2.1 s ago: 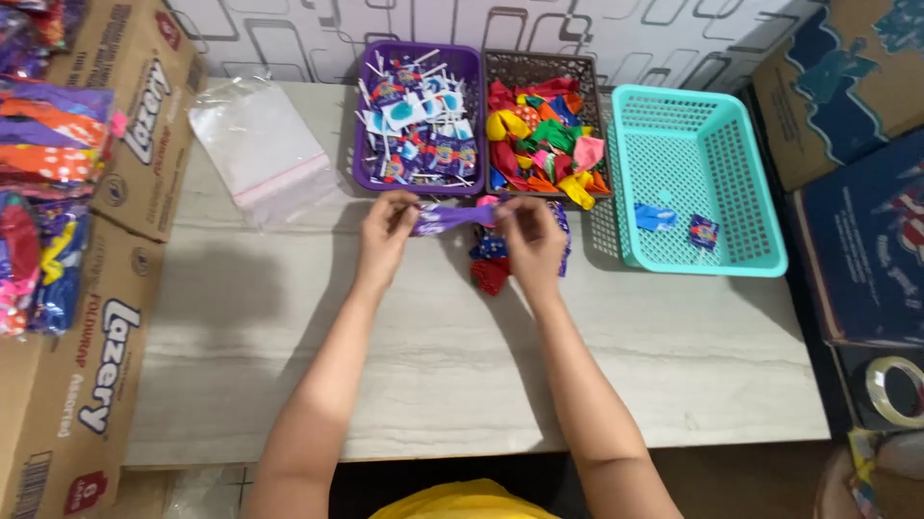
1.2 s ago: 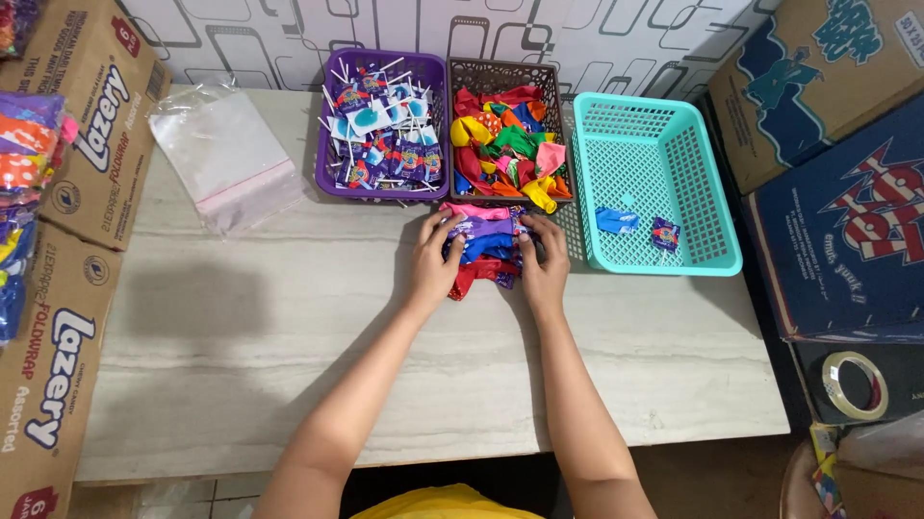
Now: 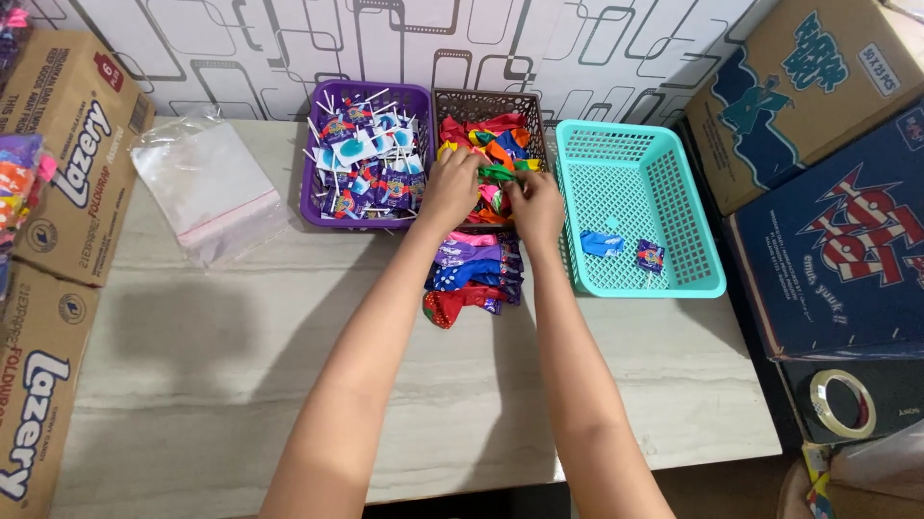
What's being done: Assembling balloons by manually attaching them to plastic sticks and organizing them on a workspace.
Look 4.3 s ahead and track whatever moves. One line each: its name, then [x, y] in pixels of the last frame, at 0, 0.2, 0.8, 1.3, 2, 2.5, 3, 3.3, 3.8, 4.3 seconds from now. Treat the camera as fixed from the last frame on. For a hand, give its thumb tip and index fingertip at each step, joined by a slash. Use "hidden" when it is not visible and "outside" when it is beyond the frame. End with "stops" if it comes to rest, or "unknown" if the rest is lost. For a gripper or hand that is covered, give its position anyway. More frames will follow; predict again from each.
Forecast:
green balloon: [500, 173] [504, 177] [334, 211] [263, 240] [274, 246] [288, 254] [311, 256] [310, 252] [303, 249] [317, 262]
purple-wrapped lollipop: hidden hidden hidden hidden [369, 193] [381, 280] [353, 278] [352, 268] stops
left hand: [474, 171]/[486, 167] [474, 164]/[480, 167] [319, 201]/[320, 193] [269, 242]/[263, 238] [282, 250]/[272, 246] [298, 263]/[307, 258] [343, 275]/[338, 272] [334, 264]/[333, 260] [345, 266]/[342, 252] [345, 265]/[342, 258]
right hand: [507, 185]/[513, 177] [519, 184]/[523, 178] [406, 214]/[406, 206] [344, 205]/[346, 201] [362, 196]/[365, 193] [402, 250]/[398, 249] [372, 250]/[370, 245] [359, 268]/[360, 262] [362, 263]/[363, 256] [352, 266]/[366, 255]

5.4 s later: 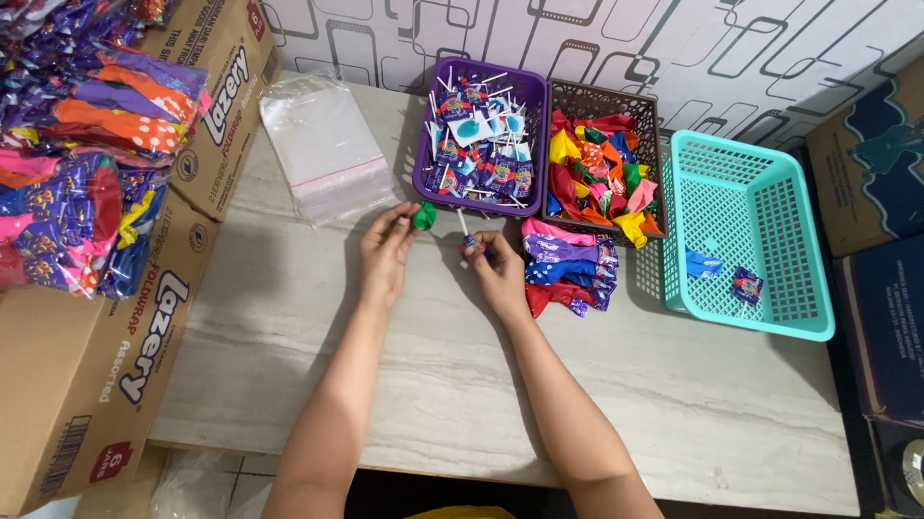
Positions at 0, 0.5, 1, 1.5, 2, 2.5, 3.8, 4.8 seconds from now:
green balloon: [423, 216] [425, 218] [425, 224] [429, 219] [451, 219] [452, 217] [453, 219] [462, 216]
purple-wrapped lollipop: [471, 247] [460, 259] [464, 261] [470, 256] [478, 255] [471, 257] [462, 263] [465, 266]
left hand: [405, 219]/[407, 204] [416, 223]/[409, 207] [437, 231]/[425, 214] [443, 239]/[444, 234] [455, 246]/[458, 240] [458, 246]/[461, 241] [454, 242]/[458, 242] [464, 255]/[460, 235]
right hand: [465, 249]/[467, 242] [454, 268]/[460, 259] [455, 265]/[461, 257] [460, 258]/[466, 252] [466, 252]/[471, 246] [465, 251]/[469, 243] [464, 258]/[469, 245] [470, 246]/[472, 243]

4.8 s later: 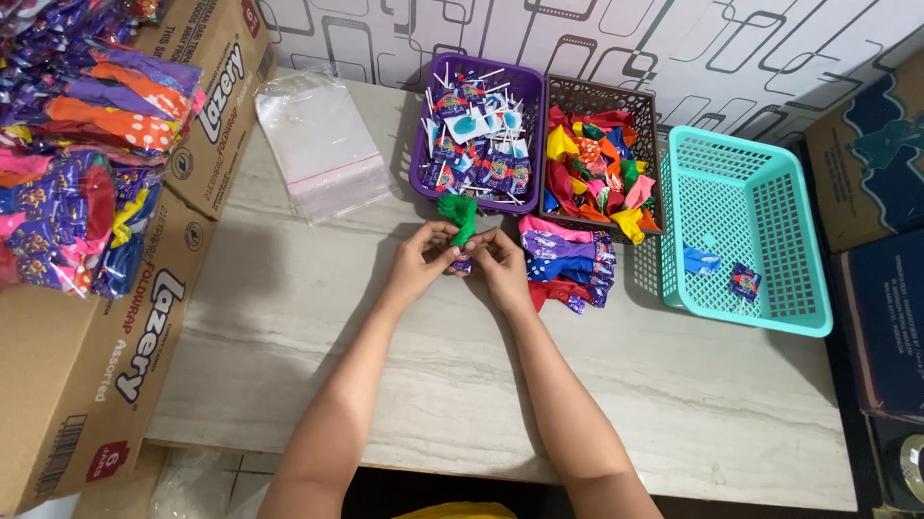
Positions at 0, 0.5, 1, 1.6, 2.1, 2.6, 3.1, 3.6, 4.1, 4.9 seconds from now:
green balloon: [459, 212] [461, 208] [469, 206] [466, 201] [423, 221] [426, 232] [427, 231] [428, 232] [431, 230] [466, 200]
purple-wrapped lollipop: [462, 262] [463, 257] [462, 253] [458, 243] [461, 259] [474, 250] [478, 247] [479, 249] [474, 254] [465, 251]
left hand: [461, 252]/[457, 232] [456, 252]/[453, 242] [454, 253]/[451, 250] [449, 240]/[448, 241] [430, 221]/[391, 187] [431, 233]/[427, 218] [419, 222]/[419, 222] [417, 220]/[416, 225] [434, 231]/[429, 220] [471, 269]/[464, 238]
right hand: [467, 242]/[469, 240] [471, 237]/[468, 237] [474, 237]/[469, 236] [474, 234]/[466, 234] [462, 246]/[460, 240] [453, 260]/[462, 234] [457, 257]/[466, 234] [460, 256]/[468, 236] [452, 260]/[460, 243] [475, 240]/[479, 238]

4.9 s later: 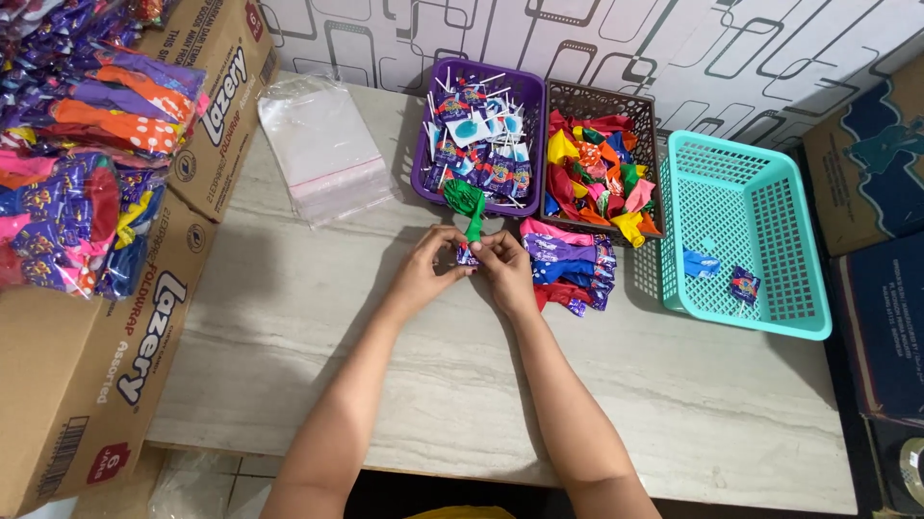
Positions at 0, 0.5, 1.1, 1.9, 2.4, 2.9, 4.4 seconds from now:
green balloon: [468, 203] [464, 205] [458, 207] [425, 237] [492, 233] [575, 243] [574, 234]
purple-wrapped lollipop: [466, 254] [465, 257] [467, 259] [472, 254] [547, 233] [614, 249] [608, 244]
left hand: [473, 272]/[466, 241] [463, 263]/[457, 245] [470, 265]/[445, 229] [411, 221]/[408, 219] [478, 236]/[469, 225] [560, 229]/[554, 231] [530, 210]/[528, 193]
right hand: [476, 243]/[480, 241] [472, 241]/[474, 249] [477, 241]/[475, 245] [456, 257]/[459, 243] [540, 240]/[562, 235] [625, 262]/[626, 246] [651, 247]/[649, 239]

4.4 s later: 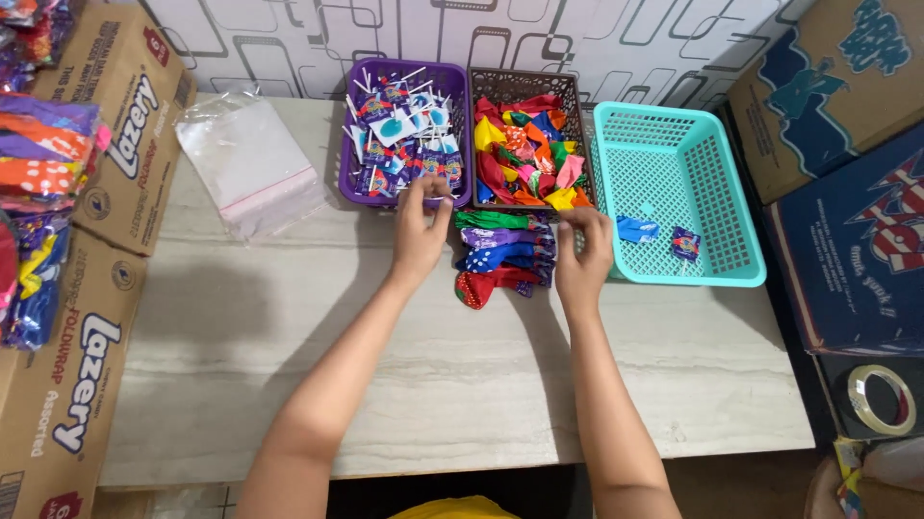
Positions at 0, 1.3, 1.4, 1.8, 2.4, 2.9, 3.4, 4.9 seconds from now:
green balloon: hidden [515, 140] [517, 141] [521, 148] [515, 157] [478, 169] [382, 223] [352, 230]
left hand: [449, 200]/[444, 184] [508, 137]/[504, 138] [518, 135]/[514, 136] [510, 133]/[514, 124] [505, 161]/[494, 148] [444, 167]/[448, 163] [345, 219]/[352, 216] [353, 231]/[351, 229]
right hand: [569, 221]/[565, 214] [541, 165]/[538, 157] [525, 168]/[527, 147] [535, 160]/[532, 158] [545, 159]/[553, 150] [521, 171]/[521, 158] [423, 225]/[419, 209] [407, 228]/[409, 222]

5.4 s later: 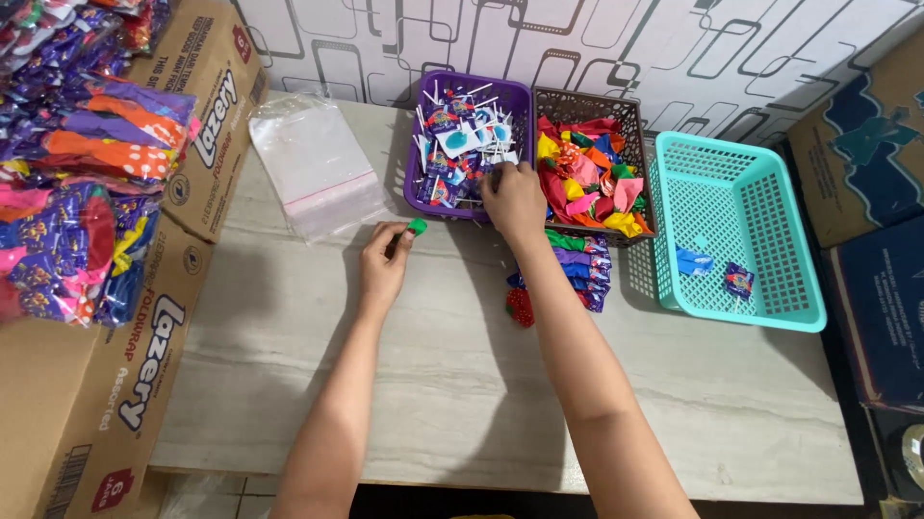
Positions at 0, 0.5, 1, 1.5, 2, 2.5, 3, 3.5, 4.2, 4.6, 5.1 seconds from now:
green balloon: [414, 228] [415, 229] [415, 231] [409, 238] [385, 216] [387, 197] [388, 205] [407, 224] [430, 249] [425, 241] [430, 251]
joined pair of blue lollipops: [495, 176] [497, 168] [494, 219] [501, 185] [499, 161] hidden hidden hidden hidden hidden hidden
purple-wrapped lollipop: hidden hidden hidden hidden hidden hidden [469, 177] [486, 187] [459, 241] stops
left hand: [410, 230]/[414, 230] [410, 234]/[415, 228] [416, 244]/[432, 240] [422, 246]/[435, 239] [400, 227]/[402, 209] [411, 229]/[404, 197] [413, 232]/[409, 203] [418, 244]/[424, 230] [438, 251]/[445, 238] stops
right hand: [484, 179]/[499, 171] [502, 180]/[506, 165] [510, 224]/[521, 219] [510, 194]/[523, 194] [472, 190]/[473, 186] [446, 168]/[449, 134] [463, 193]/[462, 165] [493, 179]/[498, 182] [462, 257]/[480, 246] [459, 258]/[468, 247] [458, 260]/[465, 241]

